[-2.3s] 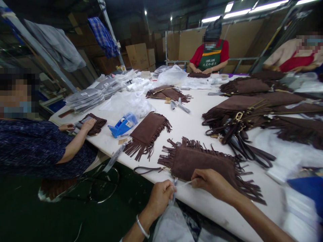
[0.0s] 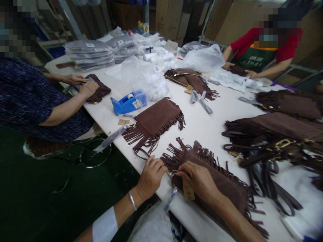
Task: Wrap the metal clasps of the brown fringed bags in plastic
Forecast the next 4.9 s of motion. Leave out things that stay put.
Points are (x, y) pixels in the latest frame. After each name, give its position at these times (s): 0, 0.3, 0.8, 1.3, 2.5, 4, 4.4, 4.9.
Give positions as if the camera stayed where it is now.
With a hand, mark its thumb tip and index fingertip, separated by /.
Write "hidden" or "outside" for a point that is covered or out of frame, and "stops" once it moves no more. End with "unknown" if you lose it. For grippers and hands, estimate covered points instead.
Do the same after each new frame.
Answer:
brown paper hang tag: (188, 191) (188, 193) (188, 193) (187, 193) hidden hidden hidden (182, 175)
left hand: (165, 171)/(168, 171) (165, 171)/(168, 170) (164, 172)/(169, 165) (163, 176)/(169, 168) (167, 175)/(172, 165) (166, 178)/(169, 176) (162, 179)/(165, 178) (166, 181)/(166, 180)
right hand: (180, 172)/(181, 174) (178, 174)/(179, 176) (177, 175)/(177, 177) (179, 175)/(178, 176) (174, 177)/(171, 175) (174, 178)/(170, 179) (172, 180)/(167, 179) (185, 177)/(180, 173)

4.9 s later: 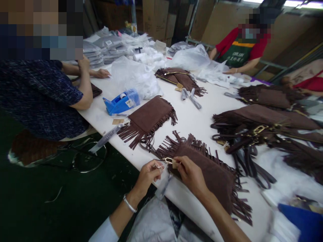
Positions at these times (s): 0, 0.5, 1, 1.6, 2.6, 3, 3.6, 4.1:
brown fringed bag: (206, 172) (208, 175) (205, 171) (206, 169) (198, 173) (196, 174) (201, 174) (202, 172)
brown paper hang tag: (176, 164) (178, 165) hidden hidden hidden (157, 169) hidden hidden
left hand: (162, 170)/(162, 170) (161, 165)/(166, 162) (174, 172)/(174, 163) (172, 172)/(171, 167) unknown
right hand: (179, 165)/(175, 163) (182, 166)/(182, 163) (172, 167)/(166, 163) (175, 171)/(168, 159) (161, 178)/(158, 165) (171, 175)/(170, 174) (190, 187)/(185, 176) (194, 183)/(187, 176)

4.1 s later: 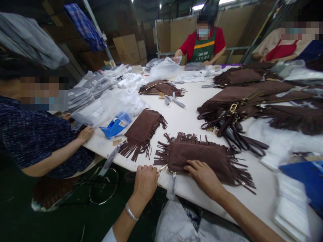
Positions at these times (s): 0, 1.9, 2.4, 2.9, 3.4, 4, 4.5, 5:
brown fringed bag: (201, 161) hidden hidden (196, 151) stops
long clear plastic sleeve: hidden hidden hidden hidden (278, 160) (274, 165) (241, 181) (222, 191)
right hand: (192, 172)/(185, 168) (298, 179)/(286, 174) (289, 171)/(278, 168) (292, 171)/(281, 167) (288, 166)/(284, 167) (290, 172)/(279, 163) (288, 173)/(277, 166) (235, 184)/(230, 183)

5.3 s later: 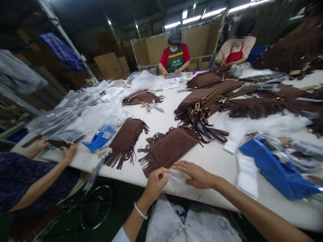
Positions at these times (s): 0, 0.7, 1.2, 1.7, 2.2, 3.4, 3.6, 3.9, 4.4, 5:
long clear plastic sleeve: (177, 178) (159, 195) (157, 215) (147, 222) (133, 229) (123, 231) (123, 231) (121, 232) (128, 217) (127, 209)
right hand: (188, 182)/(174, 168) (162, 192)/(157, 189) (171, 209)/(173, 207) (167, 216)/(167, 215) (149, 225)/(148, 217) (141, 204)/(141, 202) (141, 203)/(141, 202) (136, 201)/(135, 195) (135, 195)/(134, 196) (132, 197)/(133, 192)

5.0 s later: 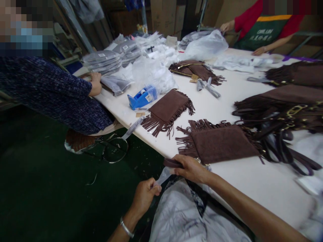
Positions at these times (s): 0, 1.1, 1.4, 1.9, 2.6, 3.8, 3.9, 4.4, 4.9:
long clear plastic sleeve: (163, 177) (158, 182) (157, 183) (158, 179) (160, 178) (172, 190) (172, 189) (174, 184) (180, 181)
left hand: (159, 186)/(159, 191) (159, 175)/(165, 180) (159, 175)/(161, 178) (160, 175)/(156, 177) (163, 175)/(159, 176) (180, 182)/(178, 185) (179, 182)/(175, 185) (183, 174)/(180, 178) (192, 169)/(188, 173)
right hand: (173, 171)/(173, 167) (177, 163)/(178, 164) (177, 164)/(181, 167) (181, 164)/(186, 172) (180, 171)/(184, 175) (183, 181)/(181, 180) (186, 177)/(183, 174) (195, 166)/(190, 166) (202, 160)/(199, 161)

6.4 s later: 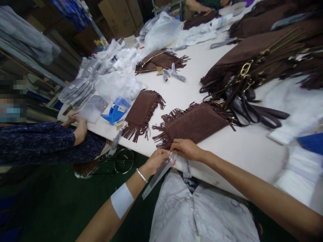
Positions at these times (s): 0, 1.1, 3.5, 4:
left hand: (173, 153)/(173, 156) (171, 160)/(168, 159) unknown
right hand: (174, 150)/(173, 152) (174, 159)/(171, 160) outside outside

